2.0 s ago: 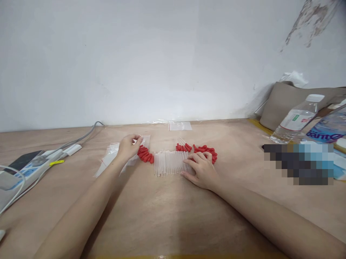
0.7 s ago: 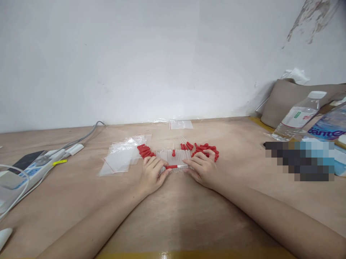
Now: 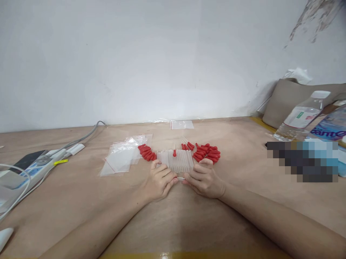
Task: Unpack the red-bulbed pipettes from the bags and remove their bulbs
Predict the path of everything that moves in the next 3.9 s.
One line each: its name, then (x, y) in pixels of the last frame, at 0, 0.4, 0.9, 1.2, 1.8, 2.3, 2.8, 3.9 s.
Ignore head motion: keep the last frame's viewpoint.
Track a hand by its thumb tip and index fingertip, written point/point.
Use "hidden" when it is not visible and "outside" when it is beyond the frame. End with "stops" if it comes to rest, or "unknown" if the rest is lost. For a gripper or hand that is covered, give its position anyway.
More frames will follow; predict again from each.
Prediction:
clear glass pipette: (182, 179) (181, 183) (195, 151) hidden hidden hidden hidden hidden
red rubber bulb: (175, 153) (175, 153) (175, 153) (175, 153) (175, 153) (174, 150) (173, 166) (134, 140)
clear glass pipette: (175, 146) (175, 146) (175, 146) (175, 146) (175, 146) (179, 143) (184, 167) hidden
left hand: (176, 178)/(176, 179) (174, 181)/(173, 186) (149, 151)/(153, 143) (154, 153)/(157, 153) (171, 158)/(167, 156) (174, 152)/(171, 154) (171, 168)/(171, 163) (138, 141)/(138, 135)
right hand: (186, 179)/(186, 178) (192, 183)/(183, 187) (201, 156)/(198, 156) (200, 156)/(198, 158) (192, 164)/(194, 160) (199, 155)/(198, 153) (188, 168)/(185, 165) (196, 157)/(194, 158)

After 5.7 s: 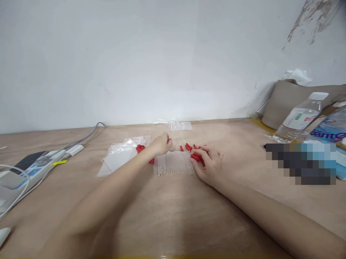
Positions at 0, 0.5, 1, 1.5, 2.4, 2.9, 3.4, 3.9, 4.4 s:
red rubber bulb: (168, 140) (168, 174) (169, 182) (137, 152) (136, 156) (135, 158) stops
clear glass pipette: (174, 139) (176, 173) (176, 183) (189, 152) hidden hidden hidden hidden hidden
red rubber bulb: (182, 148) (182, 148) (182, 148) (182, 148) (182, 148) (182, 148) (180, 144) (163, 170) (167, 177)
clear glass pipette: hidden hidden hidden hidden hidden hidden hidden (176, 166) (174, 177)
left hand: (172, 142)/(169, 144) (169, 176)/(172, 171) (170, 182)/(169, 186) (137, 154)/(142, 153) (137, 158)/(136, 158) (162, 148)/(160, 149) (183, 141)/(180, 145) (164, 171)/(162, 173) (169, 178)/(170, 178)
right hand: (194, 159)/(194, 152) (181, 174)/(179, 173) (180, 183)/(181, 183) (197, 160)/(193, 153) (185, 166)/(188, 163) (191, 160)/(191, 161) (195, 157)/(196, 160) (184, 171)/(184, 159) (178, 178)/(182, 182)

